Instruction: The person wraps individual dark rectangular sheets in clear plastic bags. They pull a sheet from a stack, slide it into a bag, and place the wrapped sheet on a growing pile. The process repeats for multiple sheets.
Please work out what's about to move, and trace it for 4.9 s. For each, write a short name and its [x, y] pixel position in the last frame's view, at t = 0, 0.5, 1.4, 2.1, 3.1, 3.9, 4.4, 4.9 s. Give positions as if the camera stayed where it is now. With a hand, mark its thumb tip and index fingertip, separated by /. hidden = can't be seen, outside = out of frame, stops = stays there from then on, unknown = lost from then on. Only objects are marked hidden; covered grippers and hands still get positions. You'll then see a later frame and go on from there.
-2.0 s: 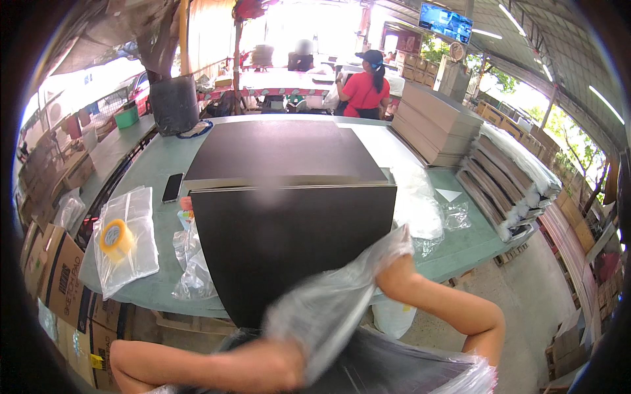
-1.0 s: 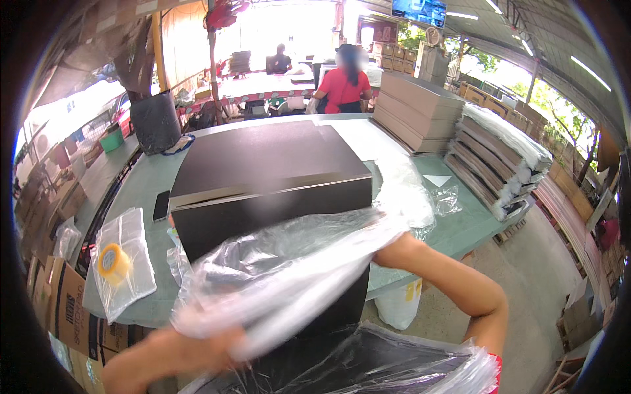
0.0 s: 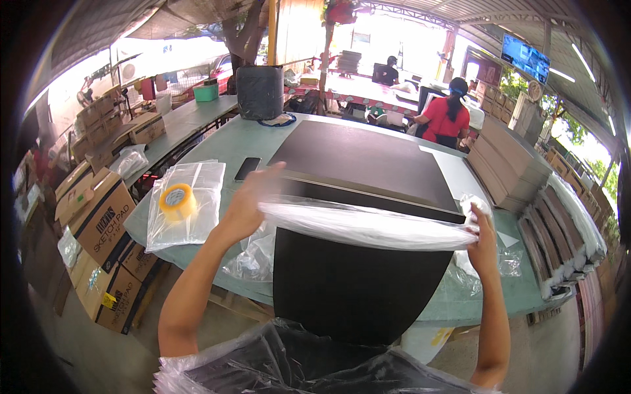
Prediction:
black and white board: [353, 271] [355, 280] [379, 299] [349, 298] [310, 369] [335, 386] stops
clear plastic bag: [365, 225] [370, 242] [397, 292] [354, 293] [309, 364] [335, 383] stops
clear plastic bag: hidden hidden hidden hidden [258, 251] [205, 194] [325, 331] [272, 289]
left hand: [269, 202]/[277, 172] [272, 212]/[282, 188] [237, 256]/[251, 239] [255, 309]/[262, 311] [276, 304]/[275, 297] [214, 255]/[217, 243] [312, 329]/[315, 324] [345, 346]/[351, 323]
right hand: [472, 237]/[470, 213] [479, 247]/[474, 223] [485, 304]/[488, 284] [406, 363]/[398, 358] [374, 352]/[373, 350] [398, 338]/[395, 329] [373, 346]/[367, 333] [371, 336]/[368, 329]

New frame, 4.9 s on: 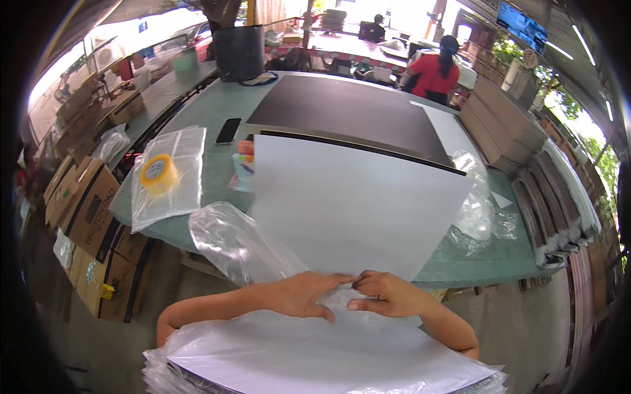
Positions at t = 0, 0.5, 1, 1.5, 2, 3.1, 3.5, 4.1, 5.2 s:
black and white board: [350, 212] [350, 212] [350, 212] [350, 212] [350, 212] [350, 212] [350, 212] [350, 212] [351, 239]
clear plastic bag: [256, 256] [341, 266] [327, 269] [312, 258] [339, 265] [363, 249] [325, 271] [360, 291] [348, 198]
left hand: [338, 313]/[343, 287] [295, 241]/[295, 256] [281, 240]/[288, 256] [346, 295]/[329, 292] [276, 285]/[269, 289] [328, 314]/[326, 303] [249, 252]/[248, 248] [280, 322]/[280, 314] [241, 183]/[251, 153]
right hand: [365, 301]/[362, 293] [380, 273]/[378, 262] [369, 296]/[367, 281] [343, 280]/[339, 278] [432, 240]/[425, 242] [365, 297]/[361, 285] [392, 322]/[398, 314] [443, 255]/[445, 243] [492, 232]/[489, 211]

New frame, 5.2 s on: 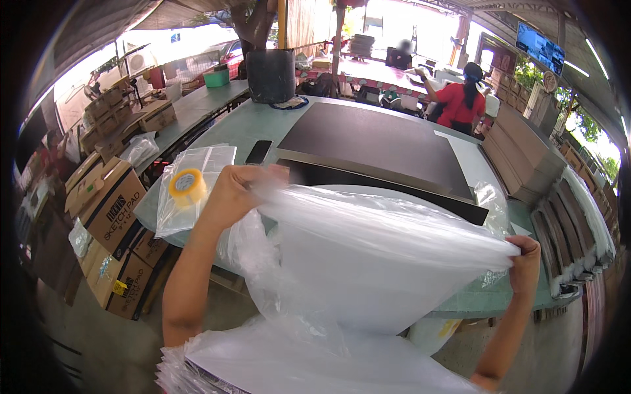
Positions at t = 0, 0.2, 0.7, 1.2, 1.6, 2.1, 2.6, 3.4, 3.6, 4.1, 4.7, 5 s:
black and white board: [370, 266] [365, 280] [327, 371] [325, 377] [323, 383] [315, 362] [342, 371] stops
clear plastic bag: [370, 227] [365, 266] [327, 366] [325, 370] [323, 378] [316, 358] [342, 371] stops
clear plastic bag: hidden hidden hidden hidden hidden [183, 283] [282, 298] [347, 302] [343, 307] [349, 290] [376, 298] [366, 321]
left hand: [267, 205]/[279, 178] [251, 239]/[266, 220] [281, 305]/[283, 309] [281, 313]/[279, 314] [291, 309]/[291, 304] [129, 238]/[127, 235] [354, 312]/[363, 304] [348, 280]/[332, 284] [345, 276]/[330, 277] [325, 276]/[323, 274] [372, 304]/[366, 301] [349, 319]/[366, 318]
right hand: [507, 261]/[506, 241] [492, 283]/[492, 269] [404, 334]/[401, 330] [403, 349]/[397, 347] [393, 342]/[390, 340] outside/[423, 389] [362, 343]/[362, 330] [378, 296]/[378, 287] [380, 296]/[381, 296] [410, 275]/[403, 291] [415, 274]/[405, 282] [411, 331]/[395, 344]

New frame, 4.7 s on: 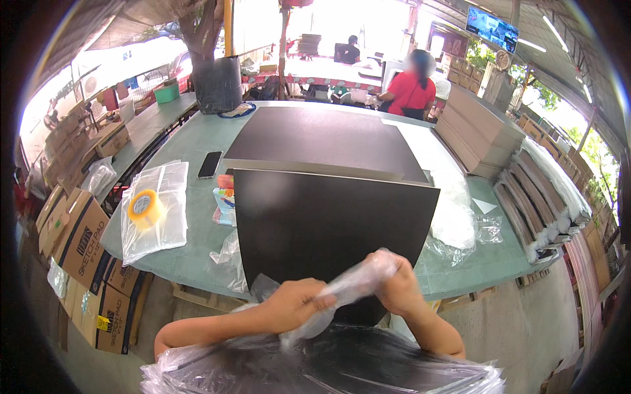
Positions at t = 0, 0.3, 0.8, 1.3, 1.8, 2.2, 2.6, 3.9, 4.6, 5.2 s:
black and white board: [330, 241] [330, 241] [330, 241] [330, 241] [330, 241] [330, 241] [326, 253] [325, 296] [322, 347] [323, 354]
clear plastic bag: [335, 294] [322, 318] [321, 310] [366, 266] [317, 220] [327, 263] [326, 208] [325, 293] [322, 343] [320, 352]
stack of plastic-wrapped boards: outside outside outside outside outside outside outside outside outside [473, 375]
left hand: [332, 300]/[328, 298] [311, 318]/[329, 315] [266, 291]/[269, 274] [258, 278]/[267, 266] [252, 217]/[255, 197] [213, 273]/[219, 271] [226, 196]/[237, 164] [250, 327]/[254, 319] [250, 313]/[252, 317] [273, 359]/[289, 353]
right hand: [371, 265]/[362, 275] [373, 322]/[361, 337] [408, 345]/[386, 336] [434, 253]/[434, 225] [424, 266]/[424, 259] [473, 231]/[474, 218] [456, 213]/[446, 184] [387, 327]/[383, 326] [385, 326]/[385, 327] [401, 351]/[376, 353]

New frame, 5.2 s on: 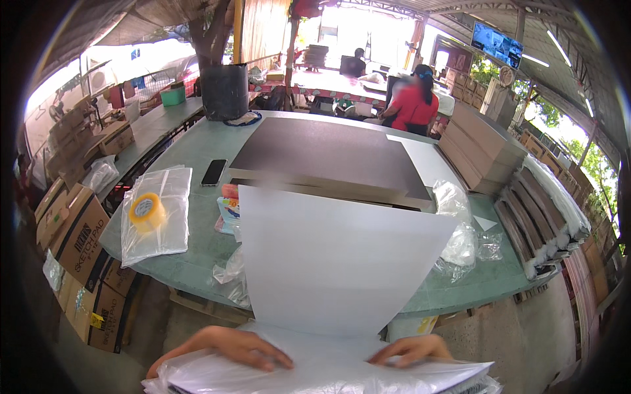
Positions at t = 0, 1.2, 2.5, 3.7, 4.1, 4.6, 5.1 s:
black and white board: [323, 366] [332, 380] stops
clear plastic bag: [323, 364] [333, 378] stops
clear plastic bag: hidden [188, 254] [306, 306] [262, 262] [333, 288] [317, 287] [319, 301]
stack of plastic-wrapped boards: [473, 384] outside stops
left hand: [272, 370]/[288, 365] [260, 333]/[263, 329] [302, 283]/[297, 296] [299, 327]/[280, 264] [304, 281]/[299, 298] [285, 279]/[285, 291] [279, 273]/[270, 269]
right hand: [400, 363]/[374, 366] [361, 339]/[357, 326] [358, 334]/[351, 322] [342, 336]/[336, 329] [423, 272]/[377, 270] [385, 269]/[369, 272] [363, 297]/[371, 305]

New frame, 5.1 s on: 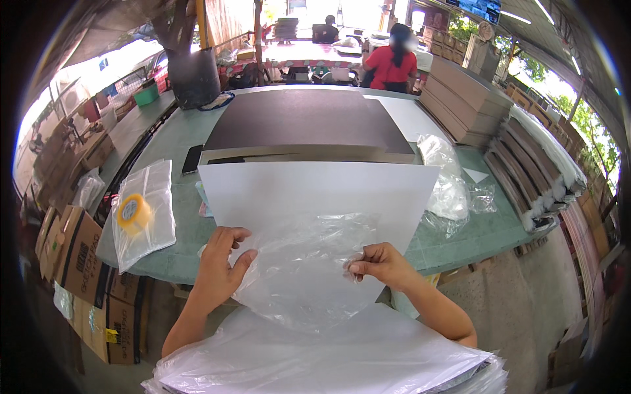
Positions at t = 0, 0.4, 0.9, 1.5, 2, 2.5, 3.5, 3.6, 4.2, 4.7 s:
black and white board: [317, 227] [317, 227] [317, 227] [317, 227] [317, 227] [317, 227] [328, 235] [313, 246] [329, 342] [323, 337]
clear plastic bag: [304, 274] [268, 260] [318, 301] [309, 313] [353, 277] [363, 259] [335, 198] [317, 239] [330, 338] [324, 335]
stack of plastic-wrapped boards: [481, 379] [481, 379] [481, 379] [481, 379] [481, 379] [481, 379] [481, 379] [481, 379] [398, 377] [351, 363]
left hand: [257, 250]/[249, 247] [194, 228]/[192, 230] [303, 301]/[317, 297] [287, 305]/[290, 316] [262, 321]/[257, 314] [238, 322]/[246, 314] [183, 205]/[196, 178] [208, 249]/[215, 233] [253, 307]/[253, 304] [169, 372]/[170, 343]
right hand: [350, 265]/[360, 272] [376, 262]/[375, 278] [341, 297]/[338, 277] [354, 335]/[357, 317] [410, 256]/[403, 239] [494, 172]/[490, 167] [456, 202]/[446, 184] [418, 248]/[406, 238] [377, 315]/[381, 308] [491, 358]/[474, 317]

